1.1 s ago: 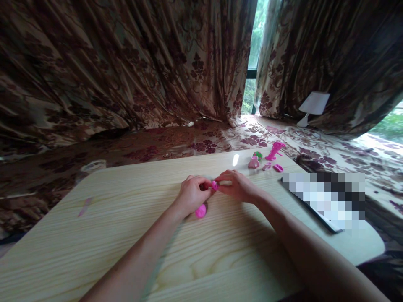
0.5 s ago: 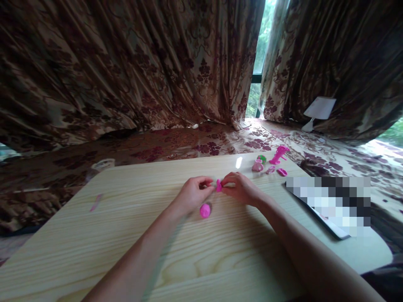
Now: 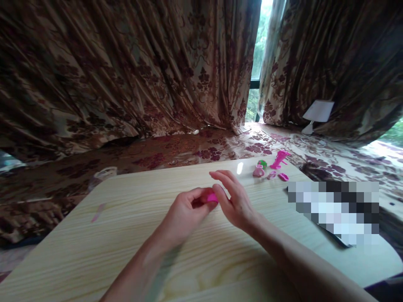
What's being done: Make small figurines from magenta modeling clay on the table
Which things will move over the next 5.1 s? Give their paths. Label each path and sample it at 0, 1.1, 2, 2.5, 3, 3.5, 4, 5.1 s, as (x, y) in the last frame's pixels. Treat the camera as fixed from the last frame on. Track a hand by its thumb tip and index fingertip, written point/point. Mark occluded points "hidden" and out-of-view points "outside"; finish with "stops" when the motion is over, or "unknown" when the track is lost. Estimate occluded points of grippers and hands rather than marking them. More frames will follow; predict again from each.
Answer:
large magenta clay lump: (212, 198) hidden (183, 198) hidden hidden hidden hidden hidden
left hand: (219, 204)/(223, 198) (151, 174)/(186, 163) (185, 178)/(200, 171) (151, 183)/(176, 162) (164, 194)/(184, 171) (167, 187)/(188, 164) (244, 174)/(275, 155) (81, 210)/(115, 183)
right hand: (221, 184)/(214, 172) (134, 219)/(141, 176) (176, 180)/(179, 158) (122, 252)/(125, 199) (128, 246)/(145, 192) (139, 272)/(139, 204) (251, 187)/(251, 149) (48, 230)/(65, 191)

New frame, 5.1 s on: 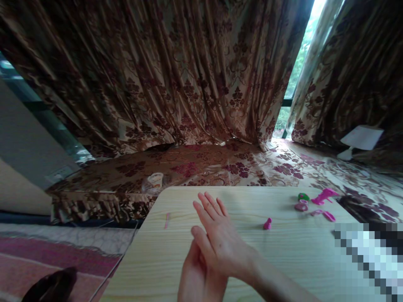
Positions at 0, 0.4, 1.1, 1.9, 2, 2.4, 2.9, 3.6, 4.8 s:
large magenta clay lump: hidden hidden hidden hidden hidden (272, 280) (256, 274) hidden (271, 266)
left hand: (192, 231)/(207, 210) (222, 223)/(235, 206) (246, 221)/(258, 207) (241, 227)/(248, 209) unknown
right hand: (192, 249)/(190, 218) (226, 258)/(216, 229) (261, 260)/(252, 222) (257, 301)/(242, 248) (260, 266)/(249, 230) (262, 258)/(257, 245) (246, 253)/(241, 231) (220, 247)/(223, 221) (257, 213)/(241, 209)

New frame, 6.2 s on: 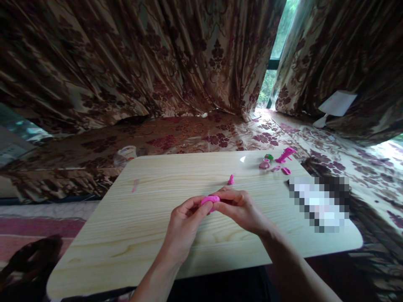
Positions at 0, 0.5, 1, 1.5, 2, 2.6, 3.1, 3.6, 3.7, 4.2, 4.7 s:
large magenta clay lump: (210, 200) (212, 204) (215, 206) (215, 205) (216, 207) (219, 205) (218, 208) (219, 211) (220, 212) (217, 211) (215, 209)
left hand: (210, 205)/(212, 199) (208, 205)/(211, 198) (212, 210)/(213, 205) (213, 210)/(215, 199) (216, 212)/(216, 203) (219, 212)/(219, 204) (218, 213)/(218, 205) (220, 214)/(222, 207) (219, 214)/(222, 207) (213, 211)/(216, 203) (213, 212)/(213, 205)
right hand: (214, 204)/(207, 204) (218, 197)/(210, 194) (218, 200)/(214, 207) (218, 204)/(213, 207) (221, 205)/(215, 203) (225, 207)/(221, 203) (224, 206)/(220, 209) (224, 205)/(216, 202) (225, 205)/(217, 199) (224, 208)/(220, 207) (221, 209)/(217, 207)

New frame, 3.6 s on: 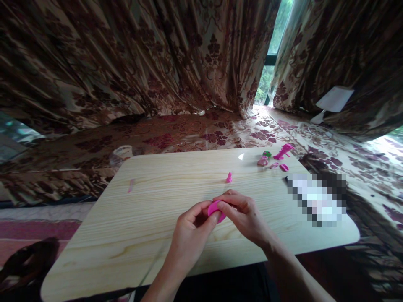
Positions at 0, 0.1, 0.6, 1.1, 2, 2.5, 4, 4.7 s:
left hand: (217, 213)/(219, 205) (216, 213)/(220, 206) (210, 210)/(213, 202) (210, 212)/(210, 204) (209, 212)/(210, 205) (208, 211)/(209, 203) (212, 215)/(212, 207) (212, 214)/(214, 209)
right hand: (221, 203)/(213, 201) (222, 203)/(214, 198) (221, 207)/(217, 206) (218, 208)/(214, 206) (219, 205)/(215, 211) (218, 208)/(214, 205) (220, 206)/(216, 209) (222, 203)/(219, 214)

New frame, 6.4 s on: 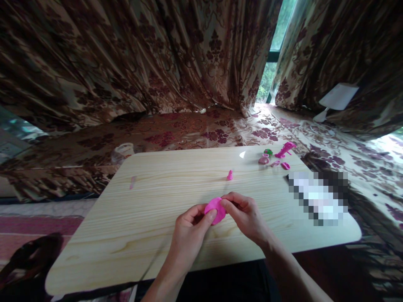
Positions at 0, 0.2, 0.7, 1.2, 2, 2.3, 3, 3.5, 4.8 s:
large magenta clay lump: (215, 211) (215, 209) (216, 205) (214, 200) (221, 207) (218, 206) (222, 213) (216, 211) (220, 232)
small grooved oval magenta clay piece: (285, 165) (285, 165) (285, 165) (256, 171) (244, 175) stops
left hand: (214, 212)/(216, 208) (215, 211)/(216, 202) (217, 207)/(215, 198) (215, 202)/(215, 195) (222, 207)/(222, 202) (219, 207)/(218, 202) (223, 212)/(224, 210) (216, 211)/(217, 203) (217, 230)/(219, 221)
right hand: (224, 201)/(220, 206) (223, 201)/(219, 206) (292, 163)/(293, 166) (261, 168)/(261, 171) (227, 200)/(222, 202) (228, 200)/(220, 202) (227, 202)/(221, 208) (228, 203)/(223, 209) (227, 224)/(221, 229)

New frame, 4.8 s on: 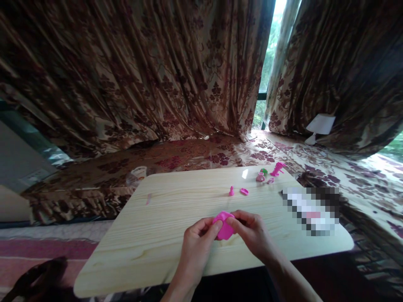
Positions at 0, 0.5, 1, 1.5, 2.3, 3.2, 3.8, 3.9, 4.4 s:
large magenta clay lump: (224, 226) (227, 217) (221, 211) (217, 211) (221, 211) (218, 211) (224, 210) (225, 210) (227, 208)
left hand: (222, 222)/(223, 219) (226, 211)/(230, 212) (217, 208)/(223, 206) (217, 209)/(218, 205) (220, 211)/(222, 208) (219, 210)/(219, 209) (225, 210)/(225, 208) (227, 209)/(226, 207) (228, 209)/(229, 204)
right hand: (229, 218)/(225, 225) (229, 208)/(226, 214) (220, 202)/(219, 211) (221, 203)/(218, 208) (227, 201)/(224, 209) (260, 199)/(265, 184) (300, 208)/(311, 194) (305, 214)/(317, 199) (237, 209)/(235, 206)

